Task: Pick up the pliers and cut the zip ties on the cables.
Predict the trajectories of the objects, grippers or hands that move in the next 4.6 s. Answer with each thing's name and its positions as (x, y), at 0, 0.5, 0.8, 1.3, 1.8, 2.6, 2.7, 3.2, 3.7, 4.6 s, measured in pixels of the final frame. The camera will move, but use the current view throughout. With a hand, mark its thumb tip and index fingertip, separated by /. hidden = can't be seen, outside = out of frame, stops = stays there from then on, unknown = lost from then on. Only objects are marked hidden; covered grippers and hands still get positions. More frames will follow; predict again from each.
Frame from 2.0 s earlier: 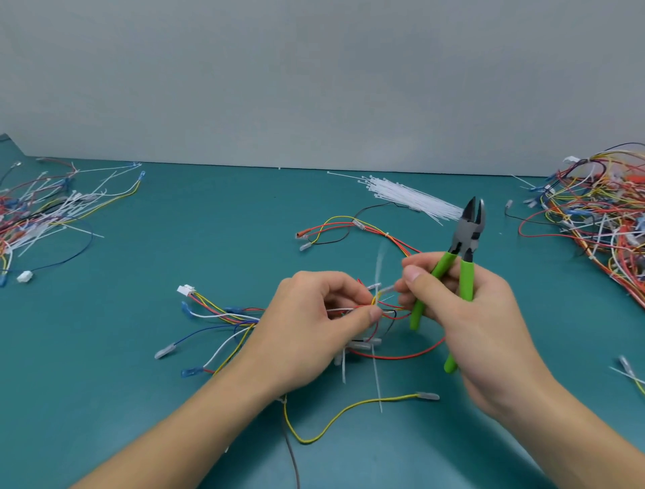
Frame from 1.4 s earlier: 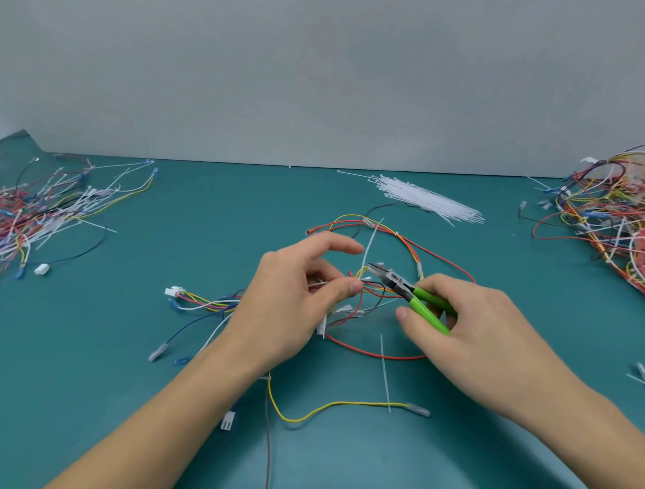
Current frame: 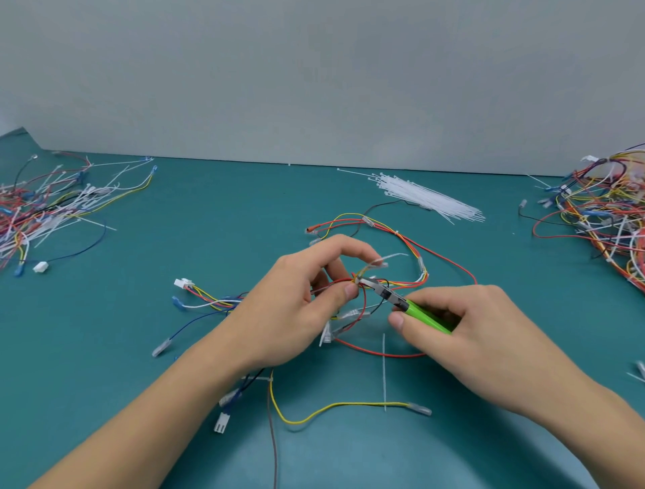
green-handled cutting pliers: (405, 305) (408, 308) (407, 306) (412, 302) (423, 298) (426, 303) (405, 326) (411, 309) (395, 315) (438, 280)
multicolored cable bundle: (341, 302) (344, 303) (342, 307) (343, 309) (343, 309) (329, 301) (329, 301) (325, 298) (341, 306) (355, 315)
left hand: (352, 285)/(376, 260) (352, 290)/(373, 279) (355, 296)/(368, 274) (355, 288)/(365, 292) (355, 290)/(361, 296) (341, 267)/(339, 268) (337, 272)/(338, 266) (325, 310)/(343, 259) (351, 326)/(365, 279) (371, 325)/(380, 314)
right hand: (397, 318)/(408, 322) (394, 322)/(413, 330) (402, 322)/(398, 315) (409, 318)/(404, 316) (404, 306)/(424, 320) (429, 285)/(366, 319) (407, 309)/(347, 346) (379, 332)/(372, 332) (365, 328)/(371, 323) (392, 301)/(398, 294)

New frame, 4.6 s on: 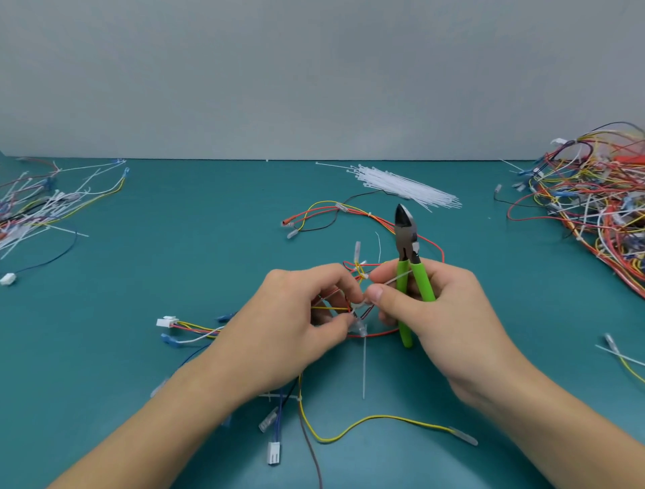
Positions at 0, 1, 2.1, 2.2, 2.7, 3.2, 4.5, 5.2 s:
green-handled cutting pliers: (411, 267) (416, 270) hidden hidden hidden hidden (402, 286) (352, 357)
multicolored cable bundle: (333, 308) (334, 310) hidden hidden hidden hidden (290, 302) (303, 300)
left hand: (349, 316)/(356, 305) (353, 319)/(348, 315) unknown

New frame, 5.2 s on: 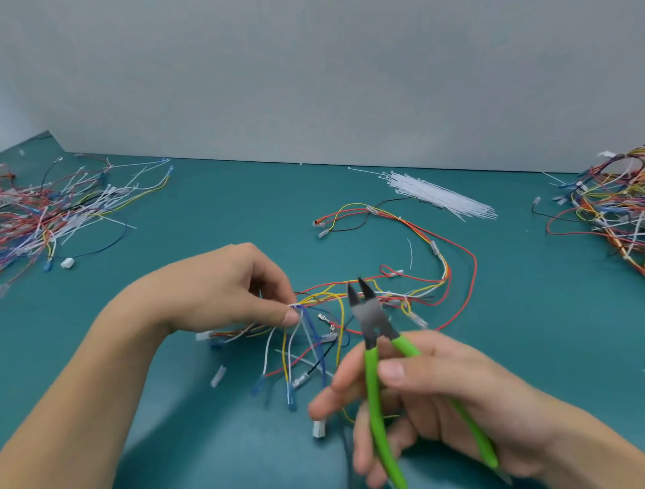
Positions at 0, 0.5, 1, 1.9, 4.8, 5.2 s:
green-handled cutting pliers: (391, 358) (426, 302) (424, 304) (452, 297) hidden (433, 316)
multicolored cable bundle: (338, 300) (344, 273) (351, 283) (373, 281) (388, 255) (380, 252)
left hand: (300, 315)/(292, 316) (318, 257)/(326, 281) (336, 285)/(345, 298) (380, 325)/(356, 298) (365, 272)/(379, 278) unknown
right hand: (368, 365)/(333, 379) (402, 319)/(364, 299) (376, 322)/(369, 304) (387, 313)/(393, 301) unknown

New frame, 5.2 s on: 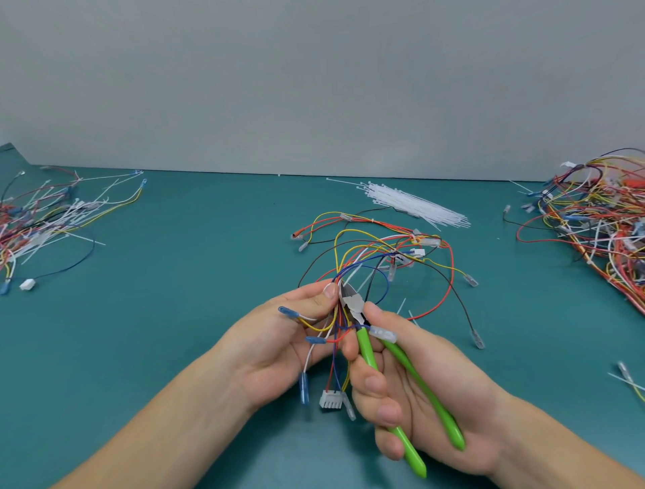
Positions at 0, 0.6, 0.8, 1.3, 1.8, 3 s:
green-handled cutting pliers: (383, 353) (394, 337) (404, 327) (486, 277) (518, 300) (509, 307)
multicolored cable bundle: (356, 266) (345, 262) (337, 258) (332, 272) (322, 229) (303, 322)
right hand: (366, 292)/(350, 351) (376, 291)/(351, 338) (391, 284)/(364, 329) (464, 285)/(470, 289) (505, 311)/(524, 297) (347, 229)/(365, 233)

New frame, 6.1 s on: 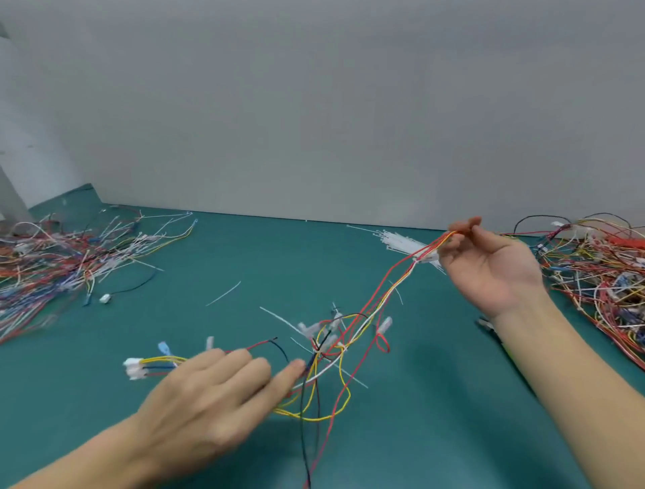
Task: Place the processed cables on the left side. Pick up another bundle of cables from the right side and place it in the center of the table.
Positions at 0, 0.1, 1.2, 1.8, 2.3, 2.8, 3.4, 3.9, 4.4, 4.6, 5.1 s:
multicolored cable bundle: (333, 343) (328, 345) (150, 313) (277, 275) stops
multicolored cable bundle: hidden hidden hidden hidden outside outside outside outside (547, 232) (540, 272) (537, 317)
left hand: (265, 365)/(288, 347) (262, 351)/(285, 339) (121, 315)/(130, 346) unknown
right hand: (462, 229)/(472, 220) (472, 235)/(476, 224) (268, 240)/(261, 243) (303, 266)/(288, 267) outside (643, 252)/outside outside (601, 93)/(585, 112) (511, 180)/(488, 179) (494, 217)/(490, 227) outside/(642, 349)

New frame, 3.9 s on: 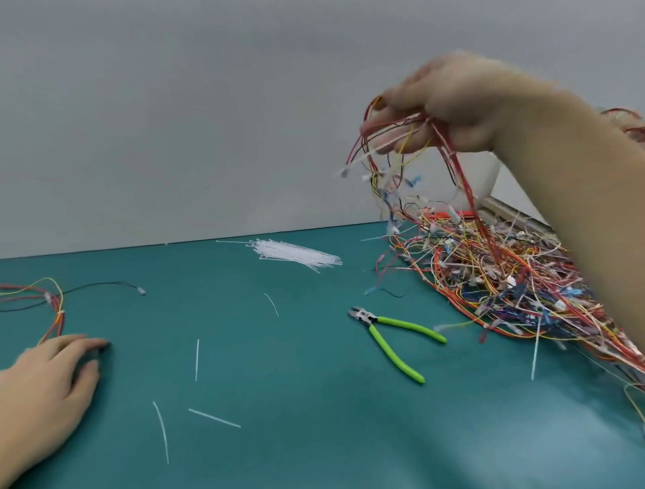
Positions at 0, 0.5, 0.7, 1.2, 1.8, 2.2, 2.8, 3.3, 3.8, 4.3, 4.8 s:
multicolored cable bundle: (423, 156) (369, 226) (369, 265) (377, 305) (374, 302) (375, 303) (377, 295) (378, 302) (377, 313) (349, 311) (354, 306)
left hand: (84, 365)/(98, 346) (368, 331)/(360, 294) (425, 290)/(429, 285) (355, 300)/(367, 308) (339, 298)/(348, 305) (338, 294)/(347, 299) (335, 287)/(347, 292) (361, 296)/(364, 302) (363, 324)/(364, 346) (470, 350)/(449, 335) (445, 324)/(451, 319)
right hand: (387, 96)/(380, 113) (336, 180)/(318, 181) (331, 217)/(330, 227) (470, 315)/(457, 307) (468, 311)/(474, 312) (472, 314)/(471, 313) (468, 304)/(473, 306) (470, 302)/(475, 302) (472, 311)/(469, 309) (465, 348)/(452, 342) (587, 307)/(575, 300)

